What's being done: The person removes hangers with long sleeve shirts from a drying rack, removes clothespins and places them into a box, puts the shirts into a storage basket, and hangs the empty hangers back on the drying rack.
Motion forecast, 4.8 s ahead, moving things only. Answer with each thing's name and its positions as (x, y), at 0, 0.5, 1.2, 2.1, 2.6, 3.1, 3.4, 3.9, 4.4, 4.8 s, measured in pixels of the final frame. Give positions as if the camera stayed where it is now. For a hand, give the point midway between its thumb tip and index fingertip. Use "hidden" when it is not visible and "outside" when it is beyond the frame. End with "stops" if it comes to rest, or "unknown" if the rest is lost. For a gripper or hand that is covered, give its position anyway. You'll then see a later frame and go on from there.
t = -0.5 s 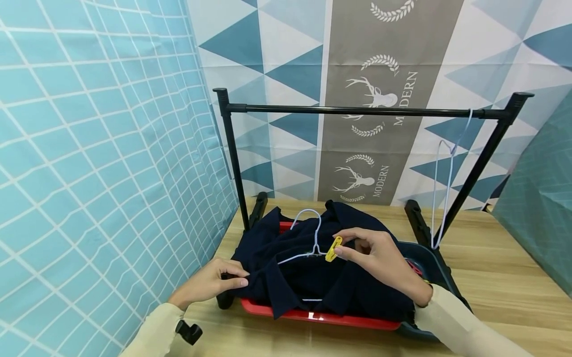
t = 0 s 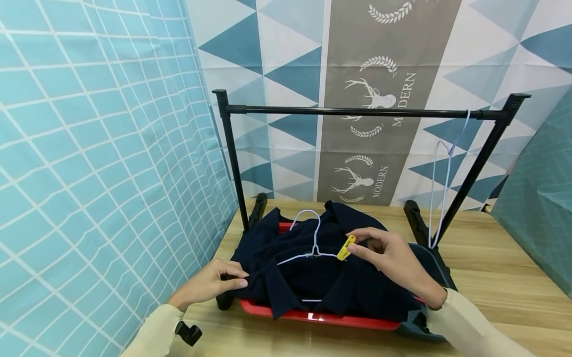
yellow clothespin: (346, 248) (354, 247) (366, 245) (377, 248) (386, 250) (389, 252) (392, 254) (397, 256) (404, 258) (409, 261)
right hand: (346, 245) (357, 244) (369, 242) (380, 246) (389, 248) (394, 248) (397, 250) (401, 252) (408, 254) (412, 257)

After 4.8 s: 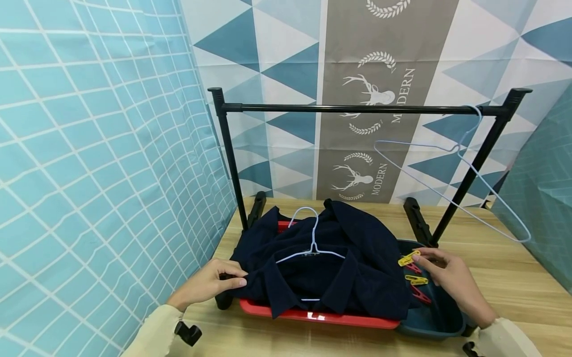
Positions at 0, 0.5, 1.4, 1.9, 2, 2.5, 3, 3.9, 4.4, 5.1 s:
yellow clothespin: (408, 259) (411, 264) (416, 273) (415, 284) (415, 285) (414, 288) hidden hidden hidden hidden
light blue wire hanger: (313, 257) (313, 257) (313, 257) (313, 257) (313, 257) (313, 257) (313, 256) (311, 253) (304, 243) (290, 242)
left hand: (241, 283) (241, 284) (241, 283) (241, 284) (241, 284) (241, 283) (241, 283) (242, 276) (253, 259) (269, 249)
right hand: (412, 255) (416, 261) (417, 271) (415, 281) (415, 282) (413, 285) (410, 268) (392, 283) (385, 272) (368, 269)

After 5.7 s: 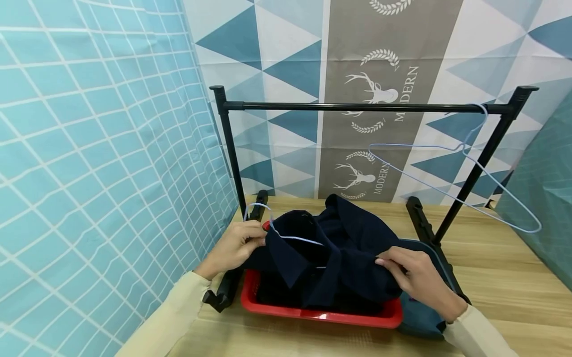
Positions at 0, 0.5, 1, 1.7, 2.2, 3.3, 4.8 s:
right hand: (375, 265) (372, 261) (368, 260) (358, 261) (360, 250) (359, 261) (343, 255)

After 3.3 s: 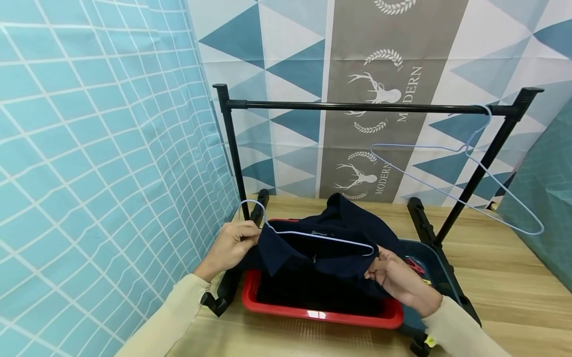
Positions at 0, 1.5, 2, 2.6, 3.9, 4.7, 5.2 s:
light blue wire hanger: (285, 234) (288, 240) (288, 242) (297, 245) (329, 239) (345, 235) (366, 227)
left hand: (255, 241) (262, 243) (264, 245) (265, 248) (260, 249) (253, 250) (254, 260)
right hand: (360, 261) (345, 255) (345, 256) (361, 255) (397, 254) (411, 253) (433, 249)

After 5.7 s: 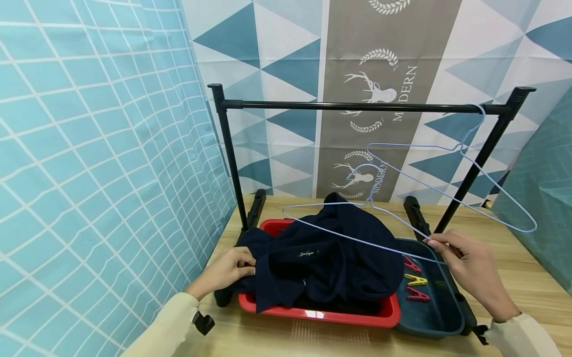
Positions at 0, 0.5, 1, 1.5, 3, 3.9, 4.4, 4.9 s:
light blue wire hanger: (366, 219) (367, 218) (374, 207) (401, 181) (424, 166) stops
left hand: (252, 272) (241, 272) (241, 277) (240, 277) (240, 277) (237, 270) (254, 255) (270, 292)
right hand: (429, 246) (430, 246) (439, 240) (464, 217) (485, 203) (385, 272) (365, 251) (340, 293)

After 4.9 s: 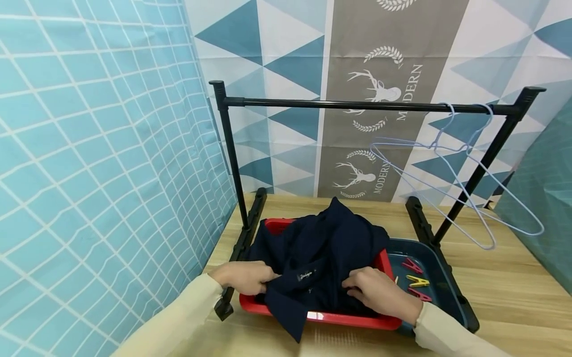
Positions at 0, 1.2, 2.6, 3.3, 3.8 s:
left hand: (271, 293) (250, 238) unknown
right hand: (342, 295) (373, 241) (342, 300) (342, 301) (366, 238)

